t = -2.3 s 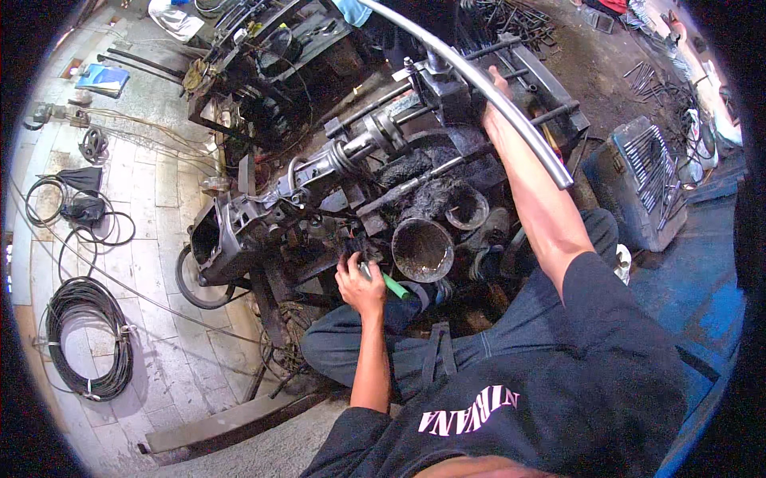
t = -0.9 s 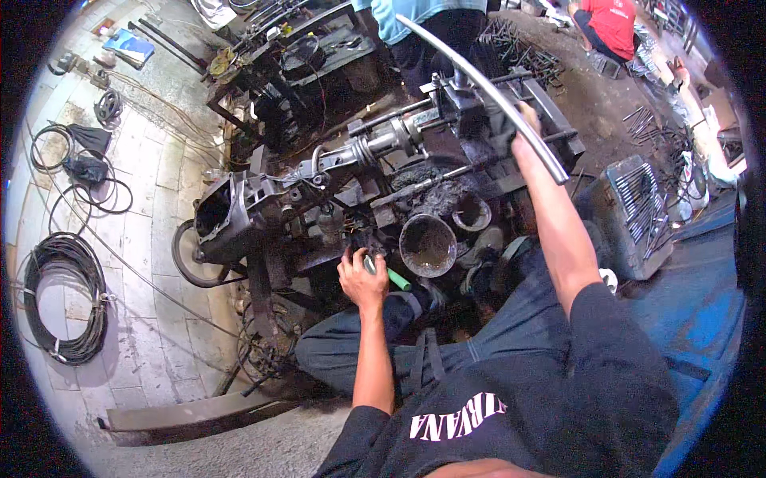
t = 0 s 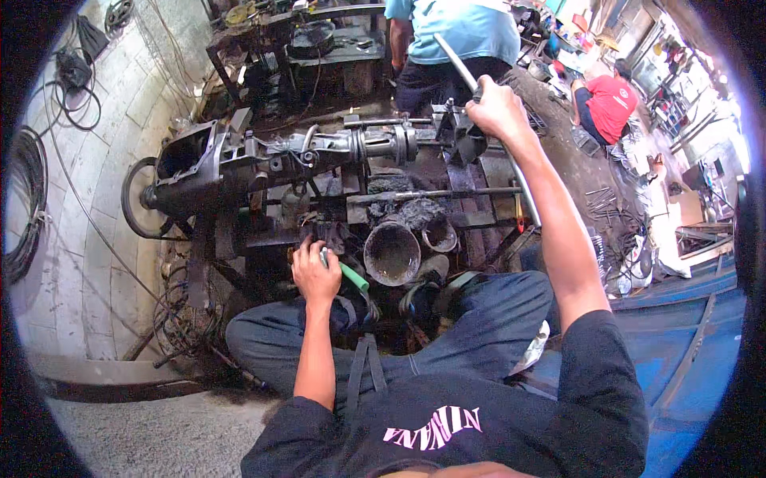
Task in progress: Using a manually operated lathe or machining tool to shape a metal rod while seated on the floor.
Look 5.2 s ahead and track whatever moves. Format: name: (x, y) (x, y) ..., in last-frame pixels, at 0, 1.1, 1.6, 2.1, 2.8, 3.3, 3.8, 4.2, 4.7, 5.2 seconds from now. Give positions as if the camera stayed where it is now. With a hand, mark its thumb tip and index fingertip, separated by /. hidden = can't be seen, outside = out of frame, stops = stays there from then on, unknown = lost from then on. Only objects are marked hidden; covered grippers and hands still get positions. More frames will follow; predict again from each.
curved steel handle bar: (503, 122) (504, 126) (504, 128) (504, 130) (504, 130) (504, 131) (506, 133) (502, 136) (511, 161) (510, 166)

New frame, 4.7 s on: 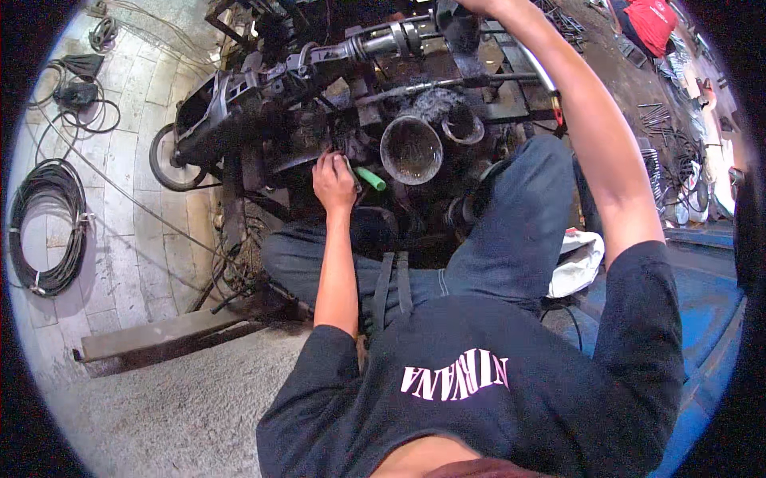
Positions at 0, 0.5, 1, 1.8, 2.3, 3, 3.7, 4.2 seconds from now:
curved steel handle bar: (515, 30) (513, 33) (501, 10) (495, 4) (488, 5) (492, 5) (491, 3) (484, 6)

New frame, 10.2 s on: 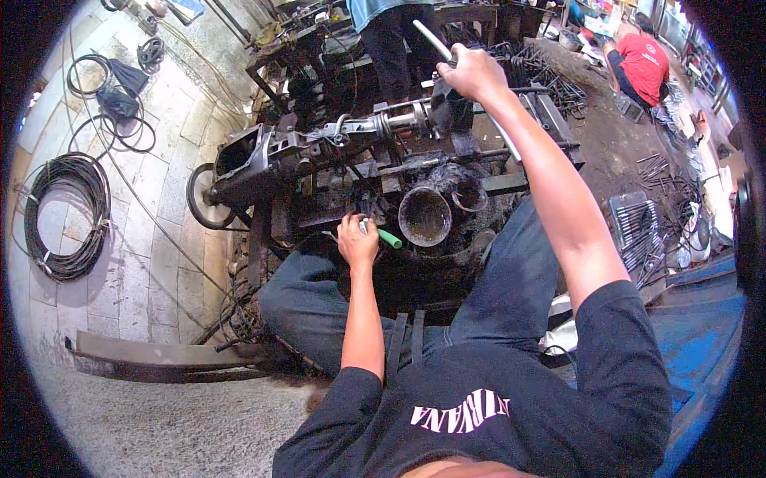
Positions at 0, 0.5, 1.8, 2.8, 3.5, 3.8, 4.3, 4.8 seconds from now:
switch with green handle: (384, 237) (384, 236) (386, 237) (402, 234) (402, 250) (390, 250) (363, 250) (363, 250)
dark grey rag: (451, 106) (453, 105) (445, 72) (459, 80) (458, 76) (418, 106) (350, 192) (361, 191)
left hand: (370, 221)/(363, 218) (371, 222)/(363, 218) (377, 221)/(363, 217) (393, 221)/(368, 209) (397, 231)/(373, 211) (394, 213)/(367, 190) (356, 196)/(339, 185) (385, 210)/(368, 190)
right hand: (440, 67)/(456, 58) (441, 65)/(457, 57) (462, 53)/(458, 44) (462, 61)/(468, 57) (461, 55)/(462, 47) (415, 88)/(411, 78) (379, 248)/(372, 218) (352, 163)/(348, 157)

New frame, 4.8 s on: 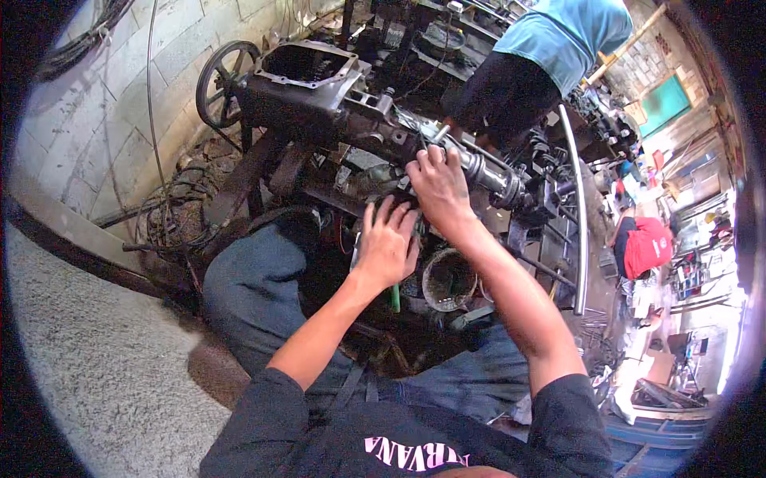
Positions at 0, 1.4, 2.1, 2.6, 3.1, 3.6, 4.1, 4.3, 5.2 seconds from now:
dark grey rag: (401, 209) (389, 238) stops
thin dark metal rod: hidden hidden (365, 38) (387, 38) (382, 38) (360, 54) (337, 40) (357, 54) (365, 52)
left hand: (412, 244)/(408, 212) (218, 64)/(207, 60) (214, 71)/(203, 69) (212, 73)/(199, 72) (217, 60)/(205, 63) (217, 62)/(202, 66) (223, 58)/(207, 65) (214, 63)/(204, 70) (205, 88)/(195, 96)
right hand: (418, 178)/(417, 169) outside (412, 13)/(413, 11) (440, 3)/outside (441, 8)/(432, 12) (410, 31)/(407, 28) (352, 12)/(359, 11) (387, 28)/(394, 28) (397, 42)/(408, 40)

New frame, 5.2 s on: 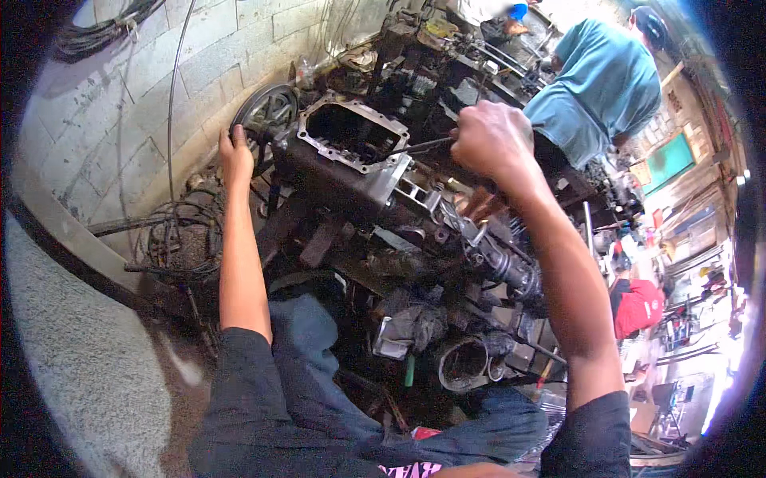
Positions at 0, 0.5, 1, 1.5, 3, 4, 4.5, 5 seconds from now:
curved steel handle bar: (592, 257) (592, 257) (592, 257) (592, 257) (592, 257) (583, 302) stops
switch with green handle: (410, 366) (410, 366) (410, 366) (414, 369) (422, 376) (414, 346) (421, 343) (421, 342)
dark grey rag: (416, 324) (416, 324) (412, 325) (415, 321) (523, 354) (551, 287) (558, 281) (558, 288)
spoked pulley wheel: (266, 129) (253, 129) (250, 138) stops
thin dark metal rod: (425, 145) (427, 161) (503, 262) (470, 258) hidden hidden (500, 286) (500, 286)
left hand: (229, 126)/(215, 129) (245, 145)/(211, 138) (400, 362)/(432, 335) (403, 357)/(431, 330) (453, 397)/(483, 366) (395, 345)/(408, 318) (405, 341)/(411, 320) (406, 341)/(410, 321)
right hand: (462, 142)/(470, 140) (464, 154)/(465, 152) (555, 269)/(558, 269) (486, 242)/(487, 250) (485, 368)/(500, 345) (571, 294)/(579, 271) (578, 303)/(593, 282) (577, 303)/(591, 284)

